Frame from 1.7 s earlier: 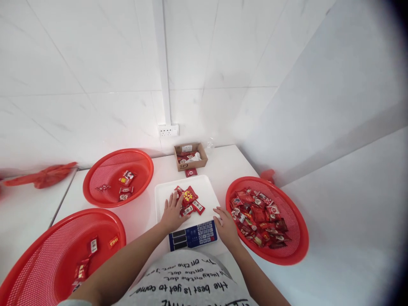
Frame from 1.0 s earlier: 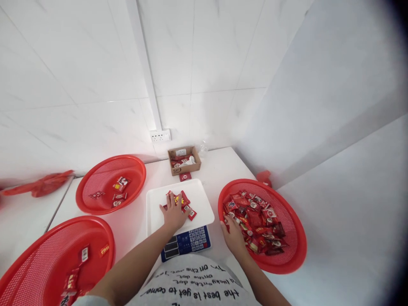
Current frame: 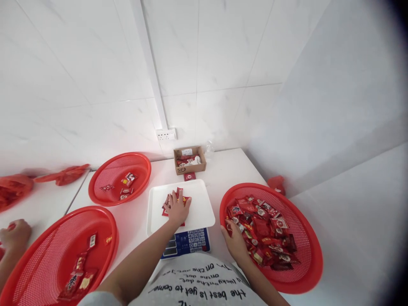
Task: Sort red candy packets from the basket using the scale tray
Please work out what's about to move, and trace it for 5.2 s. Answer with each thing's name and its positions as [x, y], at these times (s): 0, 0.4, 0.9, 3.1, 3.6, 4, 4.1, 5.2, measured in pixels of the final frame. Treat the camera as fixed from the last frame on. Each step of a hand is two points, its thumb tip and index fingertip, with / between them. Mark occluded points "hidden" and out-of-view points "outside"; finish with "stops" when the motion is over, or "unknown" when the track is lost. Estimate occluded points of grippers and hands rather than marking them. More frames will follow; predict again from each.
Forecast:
large red packet with yellow characters: [181, 204] [184, 205] [182, 207] [170, 208] stops
large red mesh basket: [62, 260] [62, 260] [62, 260] [62, 260] [62, 260] [52, 273] [48, 271] [35, 242]

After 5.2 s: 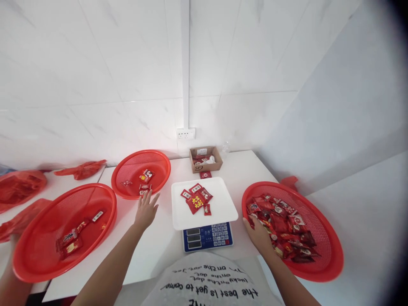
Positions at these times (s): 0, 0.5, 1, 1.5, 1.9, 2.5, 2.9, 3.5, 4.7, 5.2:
large red packet with yellow characters: [196, 202] [196, 202] [196, 202] [196, 202] [195, 208] [199, 235] [189, 229] [185, 226] [185, 230] [184, 230]
red candy packet with white label: [186, 195] [186, 195] [186, 195] [186, 195] [186, 195] [186, 195] [186, 195] [186, 195] [188, 195] [197, 203]
red candy packet with white label: [195, 189] [195, 189] [195, 189] [195, 189] [195, 189] [195, 189] [195, 189] [195, 189] hidden [203, 197]
dark red candy packet: [206, 196] [206, 196] [206, 196] [206, 196] [206, 196] [206, 196] [206, 196] [205, 192] [214, 202] [216, 201]
left hand: [157, 204]/[158, 194] [150, 204]/[155, 198] [138, 204]/[140, 201] [198, 211]/[198, 198] [193, 217]/[195, 199] [202, 230]/[203, 230] [189, 219]/[191, 218] [182, 216]/[186, 216] [183, 218]/[187, 219] [182, 219]/[185, 220]
right hand: [245, 219]/[246, 216] [245, 219]/[246, 216] [245, 218]/[247, 216] [245, 218]/[247, 216] [245, 218]/[247, 211] [200, 226]/[204, 237] [206, 214]/[204, 213] [205, 203]/[202, 192] [191, 205]/[186, 195] [202, 217]/[198, 208]

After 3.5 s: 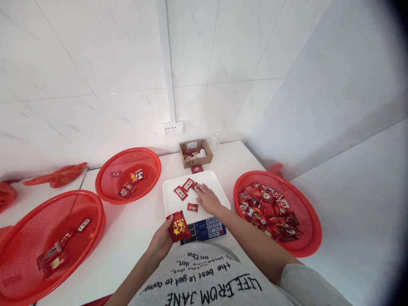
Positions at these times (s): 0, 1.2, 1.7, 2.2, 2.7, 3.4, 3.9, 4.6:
large red packet with yellow characters: [178, 226] [179, 230] [178, 230] [177, 232] [179, 234] [185, 215] [187, 214] [189, 214]
red candy packet with white label: [180, 193] [180, 193] [190, 202] stops
red candy packet with white label: [188, 184] hidden [196, 193] stops
dark red candy packet: [198, 188] [207, 197] [209, 197] [214, 196] stops
small red candy packet: [193, 207] [193, 207] [193, 207] [193, 207] [203, 211] [205, 207] [199, 209] [201, 210]
left hand: [175, 216]/[179, 215] [176, 218]/[180, 218] [175, 219]/[178, 219] [175, 222]/[178, 222] [178, 223]/[181, 222] [184, 219]/[179, 207] [189, 225]/[186, 211] [190, 225]/[187, 211]
right hand: [198, 199]/[194, 188] [184, 203]/[179, 192] [196, 214]/[192, 205] [212, 209]/[207, 203] [203, 211]/[199, 208] [207, 209]/[203, 205] [200, 209]/[198, 205] [209, 201]/[206, 193]

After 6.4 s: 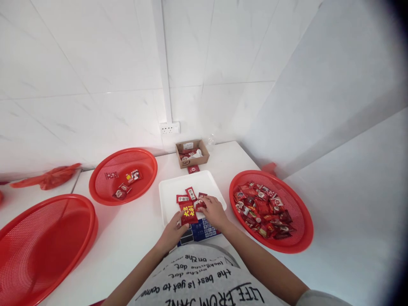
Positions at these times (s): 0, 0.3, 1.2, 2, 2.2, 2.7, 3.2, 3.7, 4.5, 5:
small red candy packet: [200, 206] [199, 207] [201, 210] [193, 232] stops
left hand: [190, 224]/[187, 210] [188, 227]/[188, 211] [188, 219]/[189, 213] [193, 222]/[188, 235] [193, 221]/[186, 234] [194, 223]/[193, 237] stops
right hand: [201, 207]/[199, 199] [202, 209]/[201, 205] [199, 215]/[198, 209] [190, 234]/[195, 245] [190, 233]/[197, 246] [191, 233]/[193, 244] [191, 233]/[196, 244] stops

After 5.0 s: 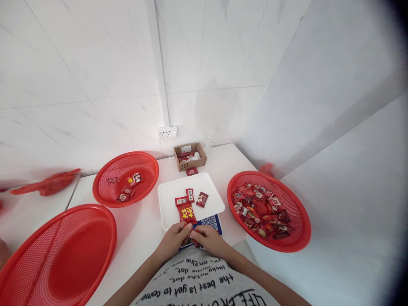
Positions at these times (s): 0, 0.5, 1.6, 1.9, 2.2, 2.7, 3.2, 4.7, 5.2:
small red candy packet: [191, 230] [191, 230] [191, 228] [190, 228] [191, 227] [191, 228] [191, 229] [195, 212] [194, 211]
left hand: [192, 224]/[189, 237] [192, 224]/[189, 237] [192, 221]/[190, 235] [193, 222]/[191, 237] [193, 222]/[192, 236] [192, 222]/[192, 236] [192, 224]/[190, 237] [188, 225]/[191, 218] [193, 222]/[197, 213]
right hand: [189, 232]/[195, 243] [189, 232]/[195, 242] [189, 229]/[192, 240] [188, 230]/[193, 242] [190, 228]/[194, 241] [189, 228]/[194, 240] [189, 229]/[194, 241] [198, 211]/[200, 214] [202, 207]/[197, 201]

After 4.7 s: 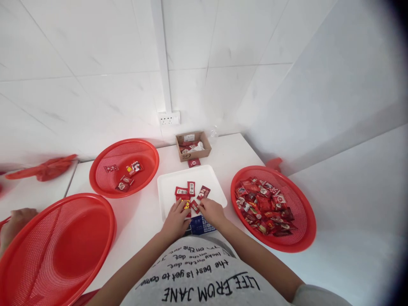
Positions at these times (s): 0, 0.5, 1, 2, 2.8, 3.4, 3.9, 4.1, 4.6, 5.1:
large red packet with yellow characters: [184, 207] [184, 201] [178, 197] [180, 193] [181, 186] [184, 183] [192, 185] [191, 185] [193, 182] [193, 182]
red candy packet with white label: [181, 191] [182, 189] [182, 185] hidden hidden [192, 203] hidden hidden hidden hidden
red candy packet with white label: [191, 189] [191, 189] [190, 187] [188, 183] [197, 191] [197, 192] [202, 194] [202, 195] [200, 194] [198, 193]
dark red candy packet: [203, 193] [202, 195] hidden hidden hidden hidden hidden [172, 198] [171, 195] [172, 193]
left hand: [188, 219]/[191, 212] [193, 216]/[197, 207] [193, 217]/[197, 204] [198, 223]/[201, 205] [188, 210]/[191, 198] [191, 198]/[187, 182] [194, 200]/[197, 189] [198, 196]/[196, 185] [195, 195]/[200, 186] [197, 197]/[192, 183]
right hand: [199, 205]/[200, 209] [203, 201]/[198, 195] [197, 196]/[189, 188] [194, 198]/[186, 184] [197, 204]/[192, 195] [218, 199]/[213, 193] [239, 204]/[236, 199] stops

